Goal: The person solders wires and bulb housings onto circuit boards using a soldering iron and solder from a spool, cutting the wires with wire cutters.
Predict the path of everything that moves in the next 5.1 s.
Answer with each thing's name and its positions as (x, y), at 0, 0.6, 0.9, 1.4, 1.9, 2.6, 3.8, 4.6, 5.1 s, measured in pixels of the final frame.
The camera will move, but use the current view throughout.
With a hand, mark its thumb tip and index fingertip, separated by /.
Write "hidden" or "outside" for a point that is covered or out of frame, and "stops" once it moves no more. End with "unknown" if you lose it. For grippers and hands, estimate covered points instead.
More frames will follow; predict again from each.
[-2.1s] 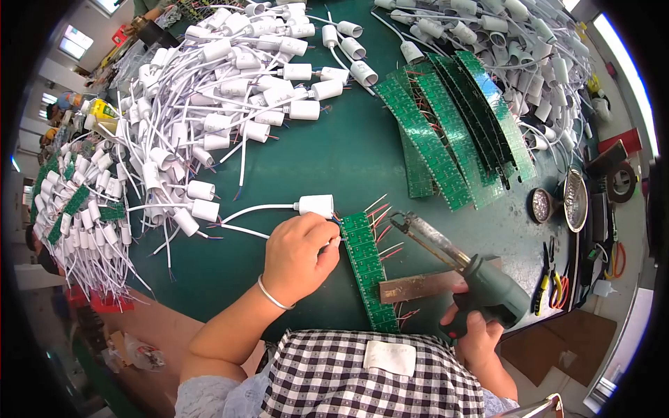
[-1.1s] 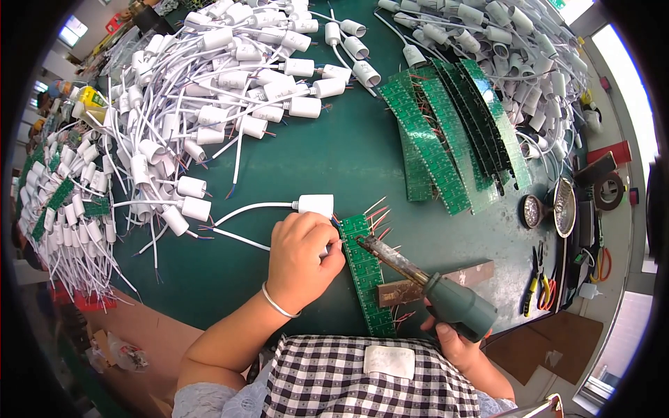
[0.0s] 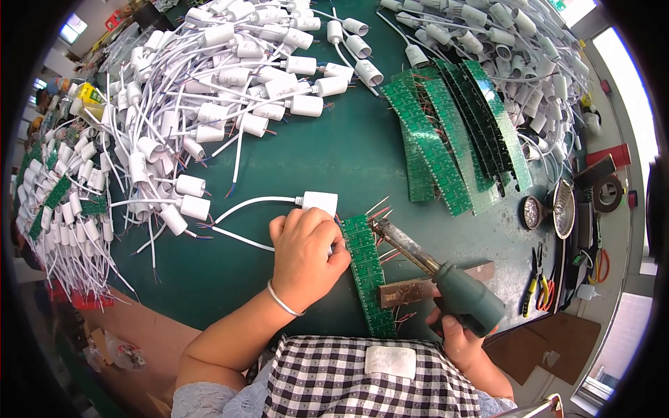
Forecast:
green soldering gun: (455, 285) (435, 288) (433, 287) (451, 284) (432, 284) (520, 290) (528, 269) (531, 269) (522, 275)
left hand: (335, 244)/(334, 243) (333, 242)/(334, 242) (335, 241)/(334, 240) (334, 239)/(333, 240) (333, 240)/(333, 241) (337, 228)/(334, 215) (379, 319)/(369, 299) (378, 284)/(372, 270) (313, 377)/(328, 355)
right hand: (441, 323)/(444, 286) (423, 323)/(425, 302) (422, 321)/(424, 302) (439, 324)/(442, 285) (424, 318)/(428, 291) (510, 313)/(507, 285) (526, 282)/(519, 253) (529, 280)/(521, 258) (518, 293)/(511, 269)

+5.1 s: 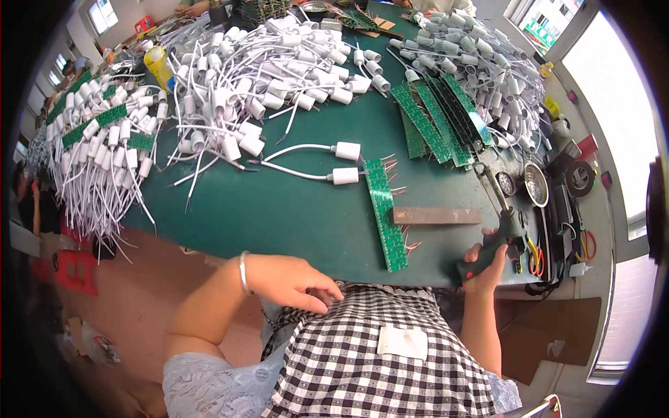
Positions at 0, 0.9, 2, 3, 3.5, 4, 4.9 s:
green soldering gun: (506, 230) (486, 233) (451, 248) (446, 252) (464, 239) (458, 240) (447, 250)
left hand: (324, 312)/(338, 297) (354, 225)/(355, 208) (354, 203)/(353, 197) (356, 207)/(358, 201) (357, 209)/(358, 202) (357, 206)/(360, 199) (358, 208)/(358, 205)
right hand: (506, 245)/(495, 228) (493, 253)/(475, 233) (443, 269)/(440, 257) (439, 277)/(437, 263) (457, 266)/(452, 245) (453, 269)/(446, 246) (441, 276)/(438, 263)

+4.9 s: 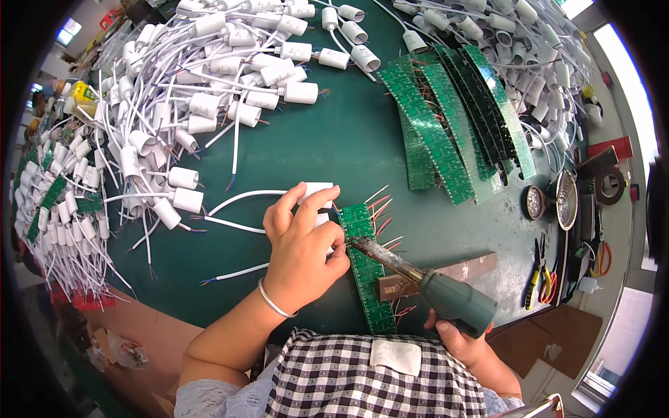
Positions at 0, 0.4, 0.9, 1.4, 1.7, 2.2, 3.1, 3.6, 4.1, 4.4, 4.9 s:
green soldering gun: (442, 293) (469, 287) (488, 279) (492, 278) (500, 282) (492, 296) (463, 304) (449, 306) (445, 305) (466, 299) (456, 302)
white bulb socket with cord: (329, 251) (328, 252) (323, 261) (343, 230) stops
white bulb socket with cord: (333, 59) (333, 59) (333, 59) (341, 61) (336, 23) (339, 152) (332, 266) stops
left hand: (332, 248)/(330, 250) (332, 249)/(330, 249) (310, 271)/(310, 250) (330, 90)/(339, 68) (341, 40)/(344, 19) (335, 167)/(348, 135) (343, 265)/(341, 261) stops
right hand: (429, 327)/(430, 305) (458, 325)/(454, 285) (472, 314)/(472, 279) (477, 313)/(479, 278) (483, 316)/(480, 281) (474, 329)/(474, 289) (454, 336)/(449, 302) (438, 335)/(434, 317) (434, 336)/(432, 316) (456, 335)/(447, 301) (446, 336)/(442, 307)

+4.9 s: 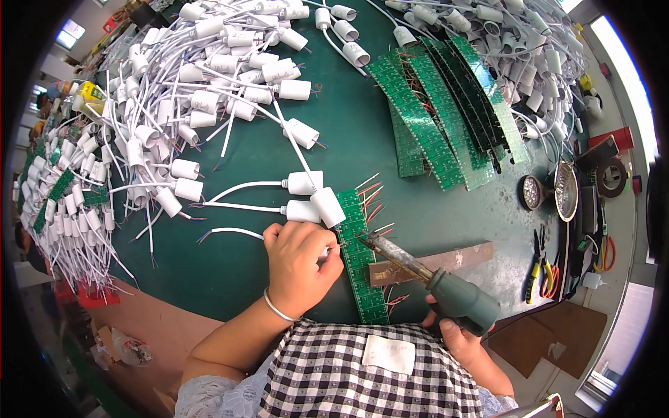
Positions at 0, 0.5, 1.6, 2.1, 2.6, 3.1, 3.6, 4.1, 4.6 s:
green soldering gun: (448, 291) (437, 292) (474, 283) (480, 293) (486, 292) (470, 253) (468, 249) (452, 317) (437, 310)
flat rusty metal bar: (434, 262) (434, 262) (434, 262) (434, 262) (434, 262) (429, 262) (421, 244) (428, 242) (428, 242)
white bulb socket with cord: (301, 133) (301, 133) (301, 138) (290, 32) (272, 188) (303, 253) (323, 291) hidden hidden
left hand: (333, 250)/(332, 247) (333, 248)/(332, 246) (305, 154)/(309, 129) (282, 39)/(301, 10) (296, 204)/(287, 155) (345, 305)/(371, 283) (335, 297)/(330, 281) (336, 263)/(338, 260) (335, 262)/(333, 261)
right hand: (438, 325)/(435, 296) (426, 322)/(425, 308) (462, 317)/(458, 283) (465, 326)/(463, 289) (470, 325)/(467, 289) (462, 290)/(457, 248) (456, 293)/(456, 240) (440, 342)/(432, 320) (421, 338)/(423, 319)

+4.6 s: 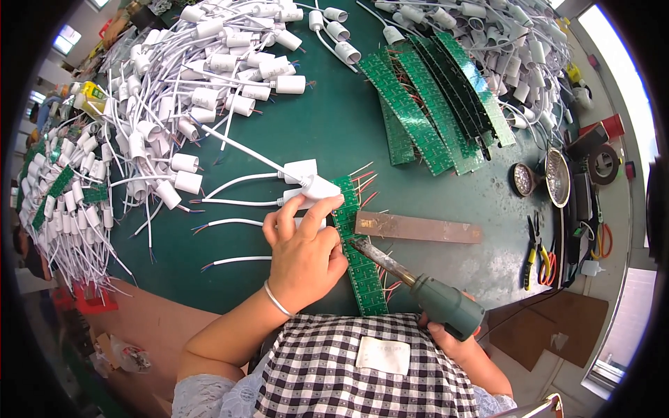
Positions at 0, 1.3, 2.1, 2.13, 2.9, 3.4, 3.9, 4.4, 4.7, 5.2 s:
green soldering gun: (434, 297) (440, 299) (432, 300) (432, 300) (433, 298) (469, 298) (585, 241) (581, 265) (587, 257) (594, 259)
white bulb socket with cord: (322, 190) (322, 194) (323, 191) (323, 191) (322, 192) (328, 188) (325, 191) (314, 203) stops
white bulb socket with cord: hidden hidden hidden hidden hidden hidden hidden (316, 253) (321, 238) (321, 238)
left hand: (330, 251)/(328, 250) (331, 256)/(331, 251) (332, 251)/(328, 252) (332, 250)/(328, 251) (331, 251)/(328, 252) (334, 250)/(330, 251) (324, 247)/(321, 250) (304, 268)/(311, 244) (298, 204)/(330, 192) (318, 48)/(349, 37)
right hand: (420, 326)/(421, 307) (427, 324)/(424, 308) (420, 328)/(420, 309) (419, 328)/(421, 309) (421, 327)/(421, 310) (448, 332)/(447, 293) (575, 247)/(577, 241) (569, 268)/(573, 253) (573, 268)/(575, 250) (579, 272)/(579, 254)

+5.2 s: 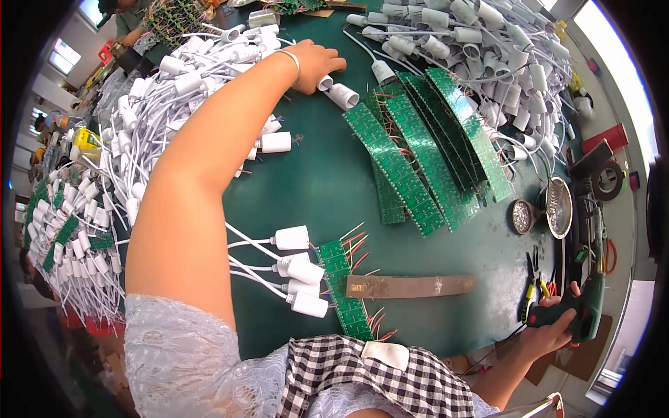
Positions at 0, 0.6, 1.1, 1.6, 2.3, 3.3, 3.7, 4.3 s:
green soldering gun: (591, 295) (588, 299) (582, 316) (497, 330) (437, 355) (426, 355) (429, 355) (430, 351)
bunch of white corded sockets: (327, 83) (233, 213) (230, 220) (227, 228) stops
white bulb socket with cord: hidden hidden (270, 204) (308, 339) (323, 320) hidden hidden (324, 320)
left hand: (307, 89)/(339, 74) (221, 217)/(230, 195) (267, 205)/(269, 182) (320, 336)/(321, 331) (328, 313)/(326, 314) unknown
right hand: (573, 309)/(576, 288) (570, 317)/(571, 286) (566, 334)/(568, 300) (481, 360)/(485, 322) (422, 375)/(422, 360) (413, 374)/(415, 360) stops

